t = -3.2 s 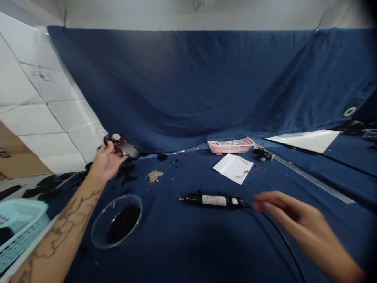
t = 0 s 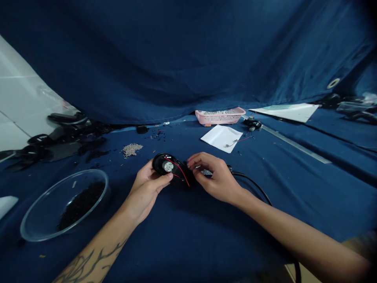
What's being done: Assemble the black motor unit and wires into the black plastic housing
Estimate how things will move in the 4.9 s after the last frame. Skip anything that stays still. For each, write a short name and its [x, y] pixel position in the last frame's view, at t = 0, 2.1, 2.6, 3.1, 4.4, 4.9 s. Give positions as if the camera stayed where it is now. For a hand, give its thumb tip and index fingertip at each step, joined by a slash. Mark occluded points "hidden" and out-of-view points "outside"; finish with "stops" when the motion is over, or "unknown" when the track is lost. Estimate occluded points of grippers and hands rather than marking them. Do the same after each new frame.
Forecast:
black plastic housing: [180, 172] hidden [58, 149] outside [52, 137] [42, 140]
round black motor unit with red wires: [166, 165] hidden [73, 149] [33, 156] [67, 152] hidden
right hand: [198, 173]/[189, 168] [190, 195]/[182, 194] stops

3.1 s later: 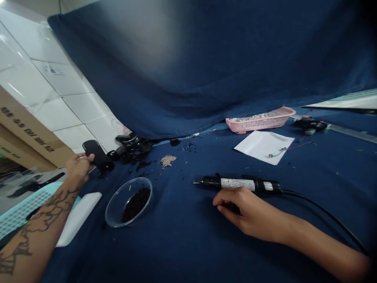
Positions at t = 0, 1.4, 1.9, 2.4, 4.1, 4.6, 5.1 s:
black plastic housing: [94, 153] [118, 152] [113, 155] [108, 157] hidden hidden hidden
round black motor unit with red wires: [108, 166] [125, 163] hidden hidden hidden hidden hidden
left hand: [95, 150]/[93, 150] [119, 150]/[118, 151] unknown

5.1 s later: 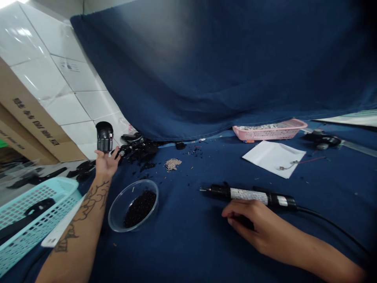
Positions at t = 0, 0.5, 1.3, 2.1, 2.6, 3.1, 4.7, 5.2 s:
black plastic housing: hidden [109, 134] hidden [212, 161] [223, 196] hidden [193, 202] [192, 201]
round black motor unit with red wires: hidden [126, 153] hidden [259, 187] [255, 192] [240, 223] [233, 222] [233, 222]
right hand: [231, 218]/[224, 221] [231, 219]/[224, 220] [232, 220]/[222, 214] [248, 192]/[244, 173] [252, 202]/[233, 177] [227, 235]/[224, 209] [243, 199]/[232, 195] [243, 202]/[234, 198]

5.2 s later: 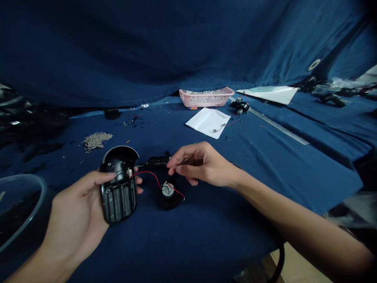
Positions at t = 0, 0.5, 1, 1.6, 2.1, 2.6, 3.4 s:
black plastic housing: [118, 186] [120, 185] [115, 182] [108, 180] [114, 177] [113, 185] [98, 187]
black corded electric screwdriver: [177, 163] [177, 163] [182, 163] [180, 169] [177, 169] [175, 174] [180, 170]
left hand: [117, 172]/[130, 166] [110, 169]/[127, 169] [89, 160]/[122, 156] [80, 158]/[113, 154] [93, 159]/[117, 154] [100, 163]/[110, 167] [57, 163]/[103, 160]
right hand: [177, 170]/[169, 168] [181, 159]/[175, 152] [183, 167]/[176, 157] [179, 173]/[161, 158] [177, 172]/[161, 155] [179, 178]/[157, 160] [178, 175]/[158, 159]

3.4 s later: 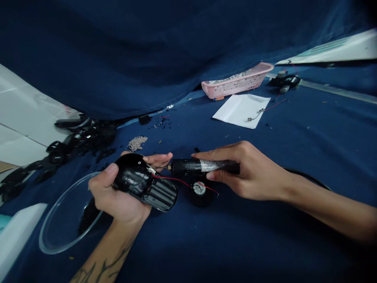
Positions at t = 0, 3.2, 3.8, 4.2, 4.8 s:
black plastic housing: [144, 183] [160, 196] [167, 204] [167, 207] [166, 207]
round black motor unit with red wires: [200, 193] [204, 191] [207, 202] [208, 207] [207, 208]
black corded electric screwdriver: [213, 167] [215, 150] stops
left hand: [117, 164]/[145, 160] [140, 159]/[148, 168] [144, 159]/[156, 170] [146, 159]/[158, 171] [147, 160]/[156, 168]
right hand: [212, 172]/[189, 157] [199, 176]/[194, 174] [193, 185]/[189, 186] [193, 188]/[188, 189] [195, 195]/[188, 193]

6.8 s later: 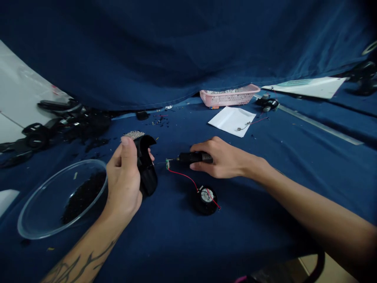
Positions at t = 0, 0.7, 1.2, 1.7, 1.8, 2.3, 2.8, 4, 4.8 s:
black plastic housing: [145, 164] [151, 165] [153, 168] [156, 177] [157, 179] [141, 168] [145, 169] [171, 161] [176, 149]
black corded electric screwdriver: [206, 158] [202, 166] [201, 168] [201, 162] [203, 154] [201, 160] [210, 148] [224, 150] [224, 150]
right hand: [192, 166]/[197, 163] [186, 174]/[190, 172] [184, 176]/[192, 176] [184, 169]/[188, 170] [185, 165]/[189, 167] [185, 168]/[188, 166] [194, 153]/[196, 149] [184, 161]/[180, 152] [176, 170]/[174, 135]

